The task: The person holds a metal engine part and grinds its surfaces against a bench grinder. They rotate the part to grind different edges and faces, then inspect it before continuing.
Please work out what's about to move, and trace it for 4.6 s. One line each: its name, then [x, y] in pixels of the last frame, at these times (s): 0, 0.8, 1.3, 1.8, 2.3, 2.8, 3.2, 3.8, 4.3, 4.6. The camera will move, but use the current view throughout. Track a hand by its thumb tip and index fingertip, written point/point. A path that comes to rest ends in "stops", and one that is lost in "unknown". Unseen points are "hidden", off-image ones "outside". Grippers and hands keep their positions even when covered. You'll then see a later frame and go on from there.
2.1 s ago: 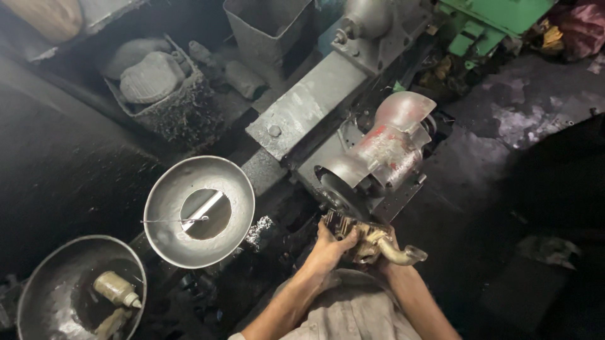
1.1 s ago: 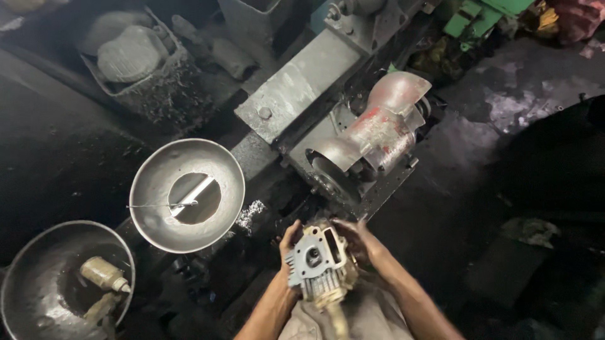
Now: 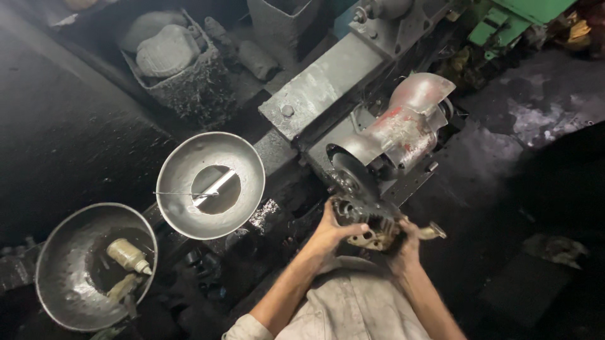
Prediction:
finned metal cylinder head with curved pipe: [367, 223] [367, 223] [373, 234] [347, 224] [367, 225] [369, 224] [371, 227] [372, 228] stops
left hand: [364, 231]/[344, 199] [367, 233]/[339, 194] [373, 254]/[341, 203] [354, 241]/[313, 203] [367, 236]/[335, 198] [367, 232]/[341, 199] [368, 236]/[343, 203] [368, 238]/[341, 206] [369, 241]/[344, 205] [369, 250]/[342, 209]
right hand: [402, 223]/[387, 211] [400, 222]/[377, 212] [409, 244]/[385, 226] [386, 222]/[357, 215] [402, 230]/[380, 215] [403, 231]/[388, 217] [405, 236]/[391, 219] [407, 236]/[397, 223] [410, 240]/[396, 221] [408, 248]/[394, 226]

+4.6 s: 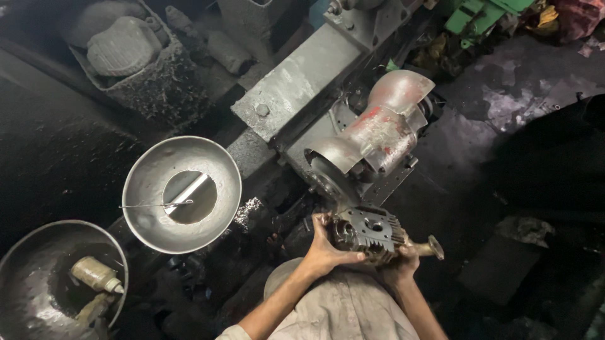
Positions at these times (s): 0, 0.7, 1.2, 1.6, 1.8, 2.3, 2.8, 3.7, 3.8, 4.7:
finned metal cylinder head with curved pipe: [367, 234] [373, 230] [384, 247] [369, 241] [360, 237] [356, 235] [360, 235] [362, 235] [364, 236] [357, 236]
left hand: [364, 255]/[334, 213] [364, 240]/[339, 206] [365, 251]/[373, 231] [366, 254]/[351, 217] [359, 248]/[344, 215] [355, 240]/[345, 216] [359, 240]/[347, 210] [361, 236]/[358, 217] [363, 238]/[354, 215] [357, 239]/[350, 211]
right hand: [401, 247]/[386, 225] [403, 240]/[395, 223] [392, 290]/[419, 232] [383, 225]/[383, 220] [374, 216]/[375, 216] [367, 215]/[371, 211] [375, 216]/[378, 218] [376, 217]/[384, 214] [376, 217]/[384, 215] [371, 218]/[376, 218]

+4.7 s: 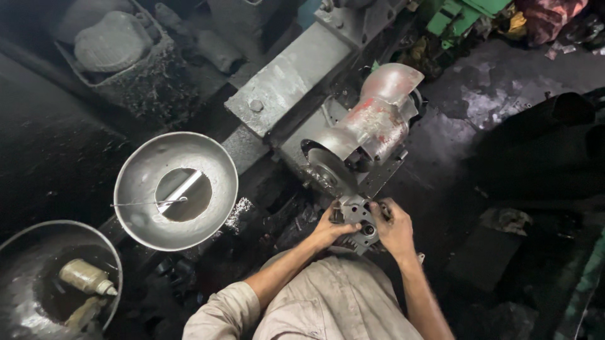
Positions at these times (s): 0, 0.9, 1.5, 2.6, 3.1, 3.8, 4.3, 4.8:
finned metal cylinder head with curved pipe: [357, 225] [357, 224] [354, 225] [359, 222] [358, 222] [370, 218] [370, 231] [371, 225]
left hand: [357, 228]/[348, 201] [355, 225]/[351, 208] [352, 228]/[344, 203] [360, 225]/[345, 198] [358, 227]/[344, 199] [366, 216]/[356, 197] [360, 223]/[370, 211] [359, 213]/[375, 209]
right hand: [372, 205]/[376, 206] [370, 206]/[374, 200] [368, 210]/[368, 208] [375, 206]/[379, 207] [374, 208]/[377, 208] [383, 199]/[389, 198] [384, 226]/[389, 212] [375, 210]/[384, 199]

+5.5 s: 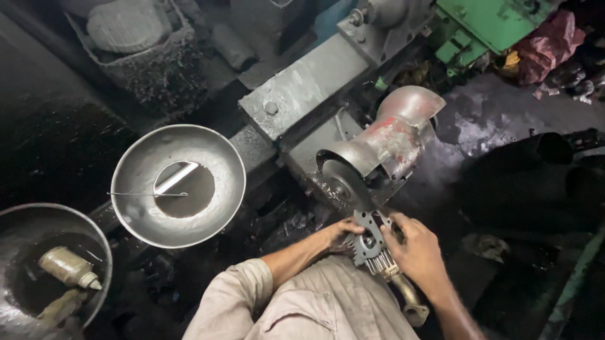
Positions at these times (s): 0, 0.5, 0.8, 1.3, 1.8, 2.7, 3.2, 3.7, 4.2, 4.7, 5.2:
finned metal cylinder head with curved pipe: [372, 242] [379, 239] [376, 240] [374, 251] [359, 236] [371, 228] [435, 236] [381, 239] [373, 233] [406, 234] [391, 222]
left hand: [361, 228]/[374, 222] [369, 228]/[381, 224] [367, 236]/[375, 223] [346, 280]/[348, 229] [339, 234]/[328, 217] [350, 217]/[356, 212] [377, 238]/[382, 228] [358, 243]/[369, 234] [346, 220]/[357, 224] [333, 216]/[350, 221] [329, 201]/[347, 213]
right hand: [383, 227]/[390, 214] [389, 229]/[395, 217] [394, 237]/[397, 222] [411, 243]/[398, 236] [388, 226]/[364, 219] [399, 221]/[372, 216] [453, 246]/[449, 226] [424, 232]/[390, 221] [405, 220]/[373, 212] [437, 249]/[427, 222] [387, 227]/[413, 217]

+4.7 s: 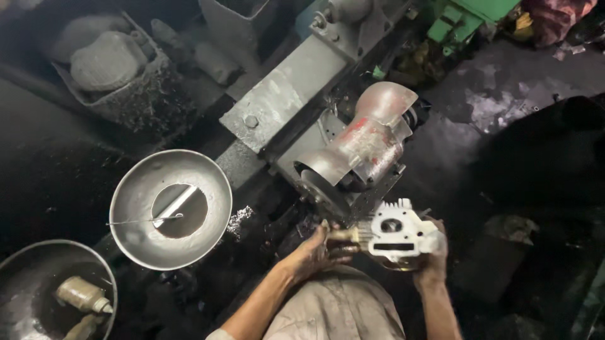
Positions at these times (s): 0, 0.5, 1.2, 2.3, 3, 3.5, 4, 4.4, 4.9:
finned metal cylinder head with curved pipe: [398, 236] [385, 223] [386, 227] [375, 222] [356, 229] [377, 227] [382, 226] [368, 238] [364, 230]
left hand: [318, 225]/[341, 227] [324, 205]/[344, 215] [323, 204]/[341, 214] [314, 202]/[330, 213] [309, 211]/[323, 212] [320, 203]/[333, 208] [320, 208]/[340, 219] [308, 217]/[326, 223] [295, 228]/[307, 224]
right hand: [430, 251]/[423, 220] [375, 231]/[403, 217] [395, 221]/[410, 217] [376, 223]/[398, 212] [357, 249]/[387, 223] [371, 246]/[406, 225] [381, 231]/[408, 215] [370, 251]/[399, 228] [397, 222]/[378, 215]

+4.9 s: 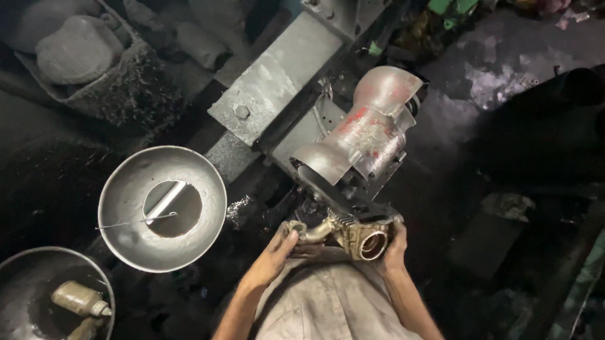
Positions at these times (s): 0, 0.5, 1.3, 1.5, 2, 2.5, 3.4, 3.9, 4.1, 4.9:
finned metal cylinder head with curved pipe: [365, 230] [358, 227] [359, 226] [357, 226] [370, 236] [392, 256] [364, 231] [351, 255] [354, 244] [364, 232]
left hand: [294, 234]/[306, 227] [293, 226]/[300, 225] [305, 230]/[306, 225] [297, 226]/[301, 225] [311, 236]/[314, 230] [326, 299]/[338, 273] [301, 249]/[311, 240] [287, 265]/[299, 251] [296, 231]/[301, 220] [300, 208]/[303, 205]
right hand: [398, 220]/[378, 213] [391, 211]/[369, 209] [390, 212]/[368, 212] [388, 207]/[369, 210] [407, 223]/[390, 213] [428, 244]/[402, 217] [384, 216]/[373, 205] [374, 243]/[365, 224] [378, 232]/[372, 221] [378, 227]/[384, 212]

